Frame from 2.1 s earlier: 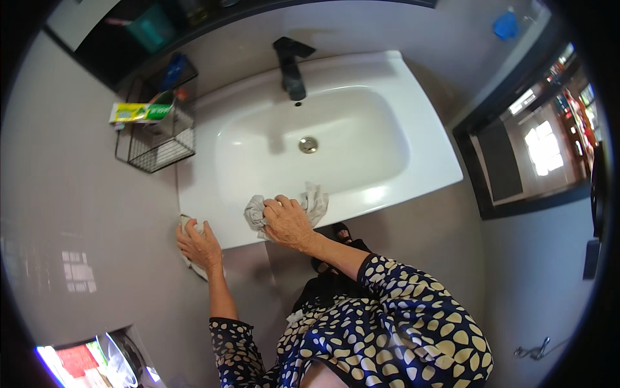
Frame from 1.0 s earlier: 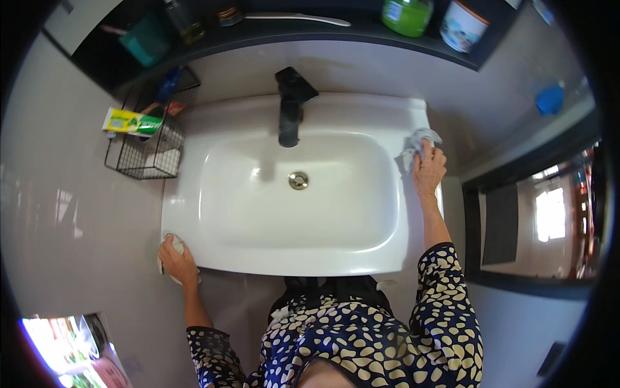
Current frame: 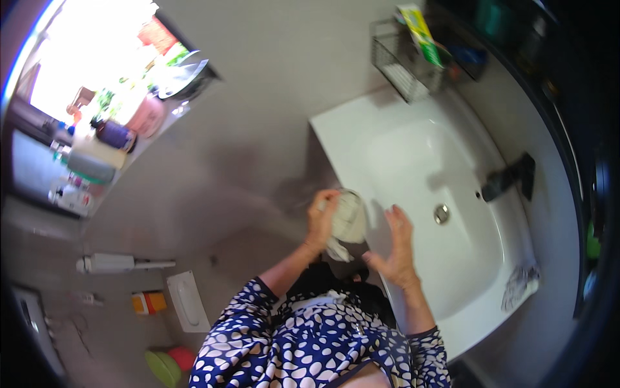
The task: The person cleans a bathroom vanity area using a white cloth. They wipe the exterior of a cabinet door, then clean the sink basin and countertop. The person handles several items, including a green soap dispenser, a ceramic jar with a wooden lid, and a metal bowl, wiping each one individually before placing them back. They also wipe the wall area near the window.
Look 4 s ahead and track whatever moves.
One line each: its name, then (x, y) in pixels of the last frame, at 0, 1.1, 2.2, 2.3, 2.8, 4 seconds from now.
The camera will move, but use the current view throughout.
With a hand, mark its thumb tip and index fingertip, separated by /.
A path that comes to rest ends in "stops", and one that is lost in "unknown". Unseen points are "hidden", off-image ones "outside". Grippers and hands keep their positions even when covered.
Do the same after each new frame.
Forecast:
thick off-white towel: (346, 221) (278, 88) outside outside outside outside
left hand: (334, 197)/(338, 195) (186, 170)/(162, 160) (178, 148)/(157, 143) stops
right hand: (372, 251)/(392, 212) (268, 99)/(299, 69) (279, 7)/outside (263, 7)/outside outside outside

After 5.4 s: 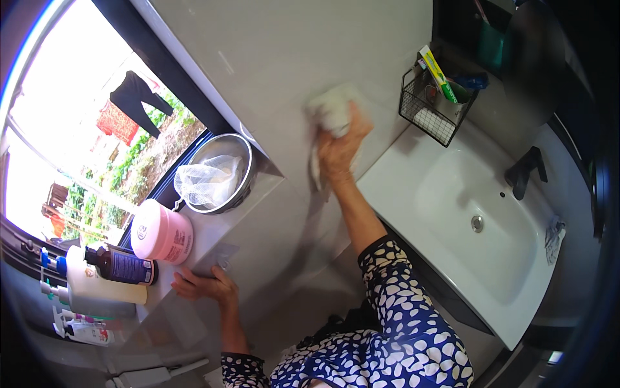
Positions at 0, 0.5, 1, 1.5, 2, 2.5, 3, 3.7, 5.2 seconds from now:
thick off-white towel: (331, 112) (385, 133) (258, 210) (335, 187) (292, 204) (329, 162) (348, 152) (290, 233) (218, 314)
metal bowl with soap in a mesh bag: (218, 175) (218, 175) (218, 175) (218, 175) (218, 175) (218, 175) (221, 171) (245, 244) (237, 353)
left hand: (213, 265)/(180, 269) (215, 262)/(182, 269) (222, 257)/(192, 256) (220, 262)/(192, 258) (222, 258)/(192, 257) (232, 286)/(194, 276) (205, 169)/(204, 178) (252, 261)/(245, 244) (232, 356)/(223, 342)
right hand: (321, 126)/(347, 103) (375, 136)/(397, 138) (256, 228)/(269, 206) (324, 196)/(352, 185) (282, 222)/(302, 199) (327, 178)/(339, 152) (341, 160)/(361, 137) (278, 255)/(287, 203) (228, 317)/(213, 316)

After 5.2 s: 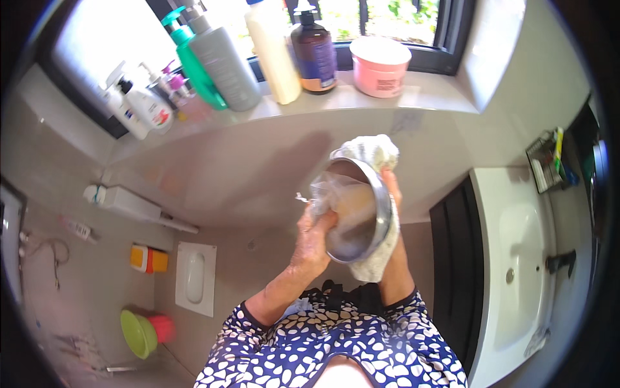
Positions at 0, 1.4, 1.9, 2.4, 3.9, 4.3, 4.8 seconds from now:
thick off-white towel: (371, 160) (338, 283) (402, 222) (392, 230) (394, 205) (399, 220) (392, 199)
metal bowl with soap in a mesh bag: (351, 210) (354, 234) (358, 249) (364, 267) (361, 237) (353, 216) (352, 221)
left hand: (334, 212)/(331, 194) (330, 223)/(333, 212) (330, 232)/(339, 214) (334, 246)/(354, 228) (350, 230)/(355, 218) (345, 220)/(348, 213) (343, 232)/(353, 228)
right hand: (382, 167)/(357, 160) (372, 226)/(360, 214) (398, 228)/(395, 212) (384, 240)/(389, 221) (382, 216)/(390, 194) (390, 227)/(402, 213) (396, 199)/(387, 185)

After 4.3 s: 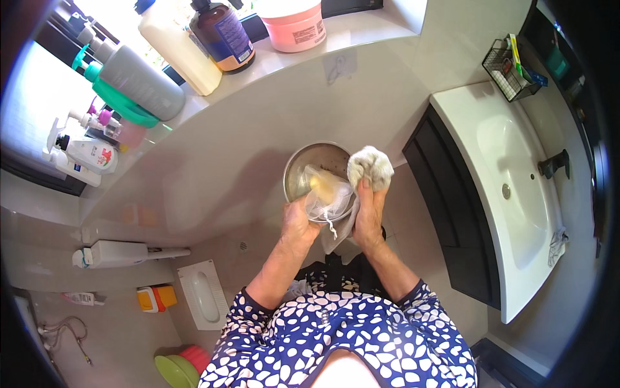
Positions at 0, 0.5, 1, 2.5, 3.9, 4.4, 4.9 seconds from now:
thick off-white towel: (369, 170) (354, 149) (342, 157) (336, 234) (408, 178) (404, 172) (340, 189)
metal bowl with soap in a mesh bag: (321, 181) (320, 187) (308, 178) (326, 187) (376, 15) (368, 8) (372, 6)
left hand: (314, 188)/(316, 180) (315, 201)/(325, 193) (305, 188)/(314, 184) (322, 199)/(308, 186) (357, 30)/(362, 38) (366, 11)/(354, 26) (301, 170)/(296, 169)
right hand: (361, 179)/(370, 161) (357, 149)/(343, 138) (347, 162)/(326, 161) (350, 183)/(331, 182) (412, 152)/(397, 156) (413, 147)/(393, 155) (344, 179)/(339, 167)

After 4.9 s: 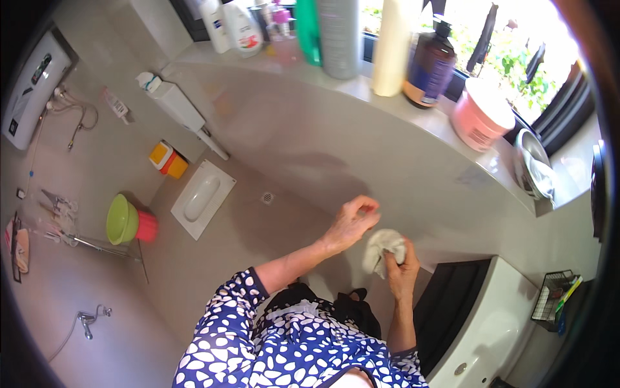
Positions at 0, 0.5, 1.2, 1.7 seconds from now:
thick off-white towel: (384, 250) (255, 173) (187, 66) (219, 51)
left hand: (379, 214)/(375, 207) (253, 171)/(260, 162) (205, 112)/(205, 111) (165, 84)/(164, 83)
right hand: (393, 248)/(399, 237) (253, 179)/(259, 157) (195, 74)/(183, 63) (214, 47)/(218, 40)

